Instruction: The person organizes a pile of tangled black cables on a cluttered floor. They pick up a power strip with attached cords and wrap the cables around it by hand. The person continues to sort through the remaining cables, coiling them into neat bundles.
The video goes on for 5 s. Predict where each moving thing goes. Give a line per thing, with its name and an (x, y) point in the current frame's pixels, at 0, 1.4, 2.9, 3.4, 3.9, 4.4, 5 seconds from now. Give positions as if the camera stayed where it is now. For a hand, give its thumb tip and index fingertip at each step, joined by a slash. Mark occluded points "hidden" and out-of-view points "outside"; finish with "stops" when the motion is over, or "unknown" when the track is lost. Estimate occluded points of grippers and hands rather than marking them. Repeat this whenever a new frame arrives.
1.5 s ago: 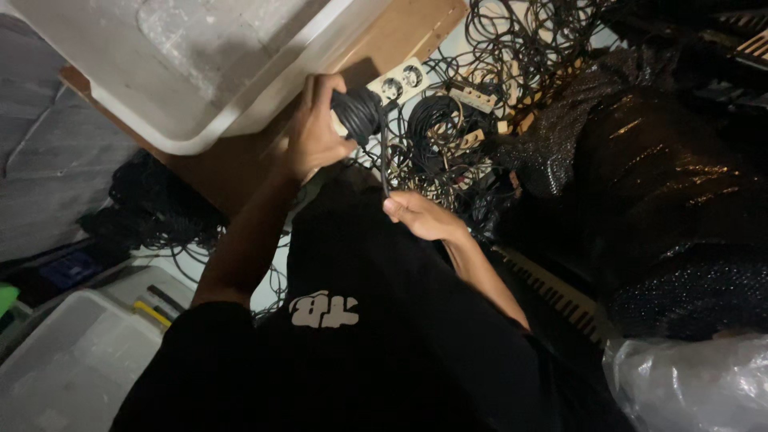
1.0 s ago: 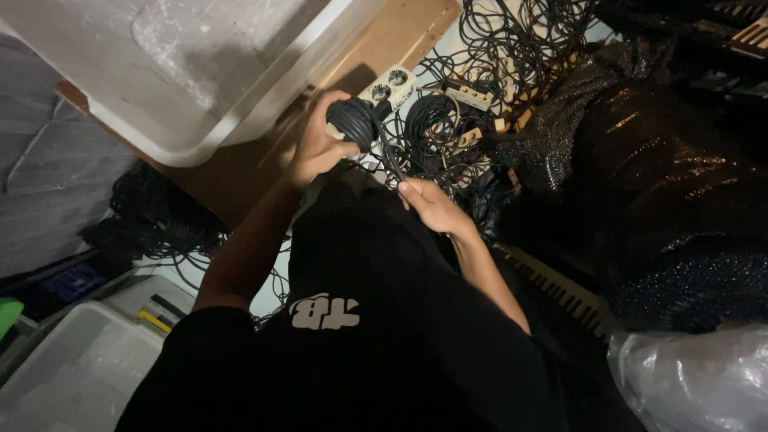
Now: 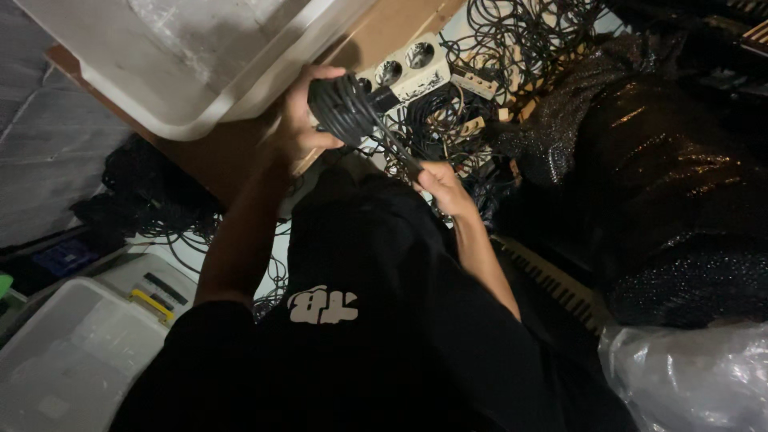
white power strip with black cord: (378, 91) (402, 174) (394, 170) (401, 185) (394, 180) (391, 177) (382, 121)
left hand: (340, 141)/(341, 74) (352, 200)/(392, 172) (344, 192)/(385, 164) (351, 195)/(394, 175) (355, 198)/(377, 146) (352, 201)/(381, 145) (375, 171)/(347, 109)
right hand: (419, 175)/(415, 189) (413, 181)/(411, 179) (402, 123)/(401, 114) (400, 177)/(388, 159) (396, 160)/(392, 156) (425, 184)/(395, 152) (405, 172)/(401, 136)

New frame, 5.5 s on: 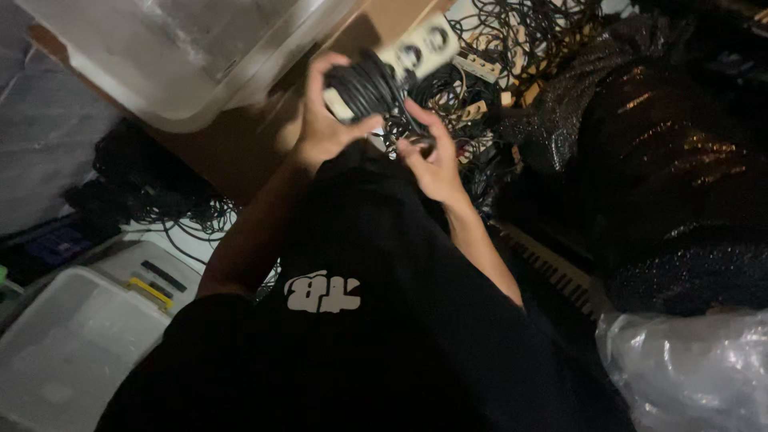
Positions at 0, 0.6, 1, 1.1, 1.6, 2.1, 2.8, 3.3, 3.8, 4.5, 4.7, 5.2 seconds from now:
white power strip with black cord: (386, 74) (365, 49) (361, 67) (366, 62) (343, 67) (338, 66) (379, 165) (369, 162) (342, 171) (306, 191) (304, 188) (326, 176)
left hand: (378, 120)/(341, 59) (351, 97)/(313, 30) (347, 110)/(314, 47) (340, 110)/(313, 48) (320, 103)/(293, 45) (305, 105)/(280, 39) (349, 185)/(366, 134) (354, 187)/(353, 138) (330, 196)/(336, 148) (286, 208)/(305, 167) (285, 209)/(302, 169) (308, 201)/(307, 154)
right hand: (404, 142)/(412, 108) (432, 149)/(423, 142) (416, 161)/(404, 157) (395, 157)/(386, 157) (388, 161)/(383, 163) (379, 142)/(377, 150) (371, 133)/(379, 115) (393, 147)/(394, 150) (364, 168)/(367, 168) (334, 194)/(341, 194) (331, 189)/(339, 190) (341, 182)/(344, 168)

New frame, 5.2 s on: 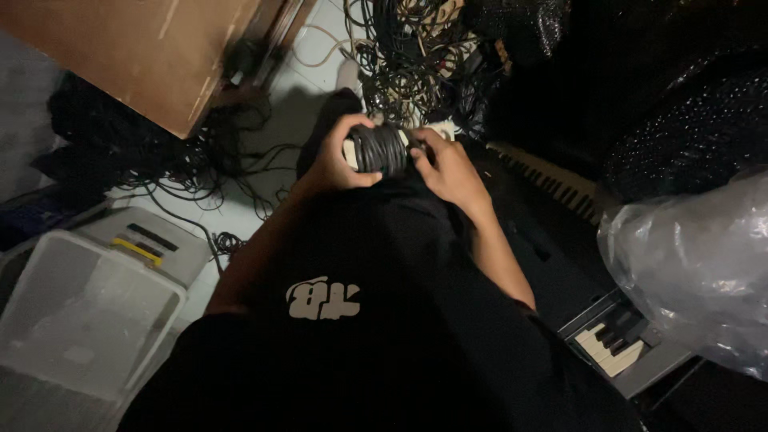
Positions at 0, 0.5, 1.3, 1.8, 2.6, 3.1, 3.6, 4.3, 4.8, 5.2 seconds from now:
white power strip with black cord: (394, 146) (401, 83) (365, 155) (418, 45) (389, 98) (380, 44) (388, 151) (381, 40) outside (350, 2)
left hand: (376, 176)/(369, 125) (380, 131)/(349, 75) (331, 172)/(350, 114) (391, 103)/(368, 18) (361, 138)/(350, 84) (345, 111)/(306, 29) (344, 177)/(353, 106) (355, 98)/(301, 39) (275, 91)/outside (280, 134)/(261, 30)
right hand: (414, 151)/(413, 134) (423, 134)/(420, 130) (393, 113)/(419, 125) (421, 110)/(414, 107) (450, 77)/(441, 91) (395, 112)/(386, 125) (406, 54)/(429, 58) (395, 87)/(403, 79) (416, 60)/(411, 47) (387, 86)/(384, 89)

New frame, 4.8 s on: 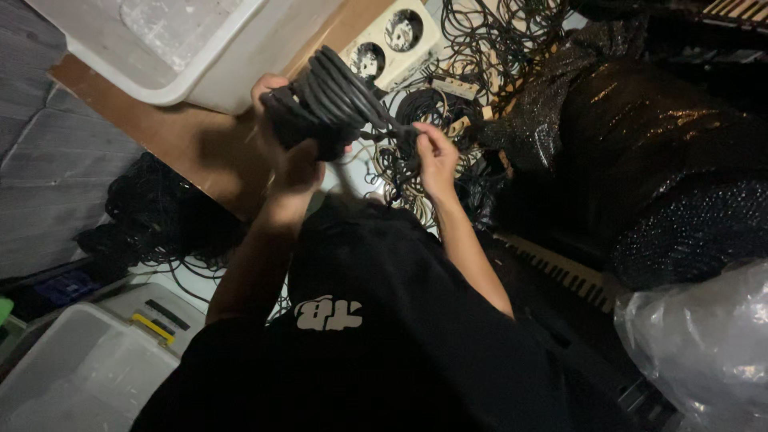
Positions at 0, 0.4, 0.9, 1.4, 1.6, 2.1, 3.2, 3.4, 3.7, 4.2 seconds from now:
white power strip with black cord: (354, 82) (369, 96) (395, 115) (406, 138) (402, 193) (376, 120) (343, 96) (400, 127) (391, 119) (379, 121)
left hand: (313, 140)/(289, 83) (312, 170)/(308, 103) (338, 171)/(329, 105) (354, 182)/(351, 111) (359, 209)/(373, 152) (366, 165)/(340, 122) (302, 174)/(269, 92) (335, 182)/(317, 108) (348, 172)/(320, 106) (359, 160)/(335, 110)
right hand: (417, 141)/(413, 132) (393, 162)/(390, 165) (407, 151)/(400, 143) (405, 157)/(401, 157) (415, 138)/(424, 139) (404, 178)/(403, 166) (403, 193)/(404, 200) (401, 211)/(398, 208) (396, 198)/(380, 194) (478, 182)/(463, 189)

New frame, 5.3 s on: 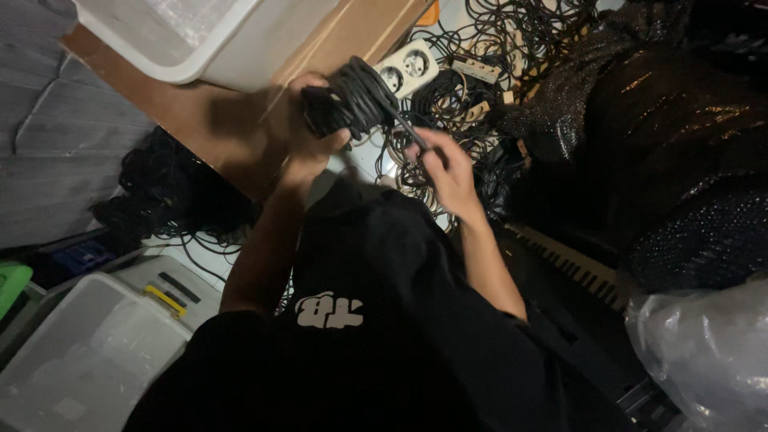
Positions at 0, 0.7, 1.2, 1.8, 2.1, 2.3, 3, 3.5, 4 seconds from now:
white power strip with black cord: (370, 90) (367, 76) (399, 183) (403, 157) (403, 133) (397, 134) (376, 172) (369, 110) (372, 198)
left hand: (352, 135)/(322, 86) (329, 122)/(315, 73) (356, 194)/(377, 141) (382, 191)/(376, 142) (366, 176)/(352, 114) (353, 175)/(342, 115) (352, 198)/(353, 147) (343, 155)/(313, 107) (334, 212)/(354, 163)
right hand: (422, 155)/(415, 131) (441, 171)/(433, 158) (415, 159)/(427, 149) (432, 152)/(428, 133) (436, 176)/(422, 174) (434, 187)/(420, 195) (406, 154)/(416, 157) (415, 183)/(406, 192) (431, 121)/(454, 132)

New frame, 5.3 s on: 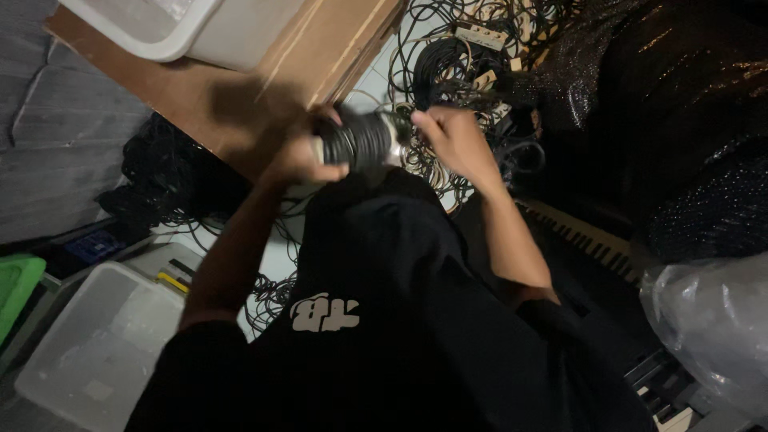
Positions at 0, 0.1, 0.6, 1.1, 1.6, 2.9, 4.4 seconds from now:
white power strip with black cord: (364, 140) (361, 114) (371, 103) (377, 112) (344, 83) (321, 115) (306, 118)
left hand: (343, 170)/(338, 128) (345, 156)/(332, 118) (328, 162)/(311, 111) (324, 177)/(328, 127) (294, 136)/(301, 103) (320, 162)/(301, 89) (352, 158)/(357, 138)
right hand: (408, 126)/(420, 134) (403, 139)/(409, 146) (424, 158)/(409, 166) (394, 137)/(394, 122) (385, 127)/(378, 120) (320, 116)/(342, 98) (362, 156)/(357, 161)

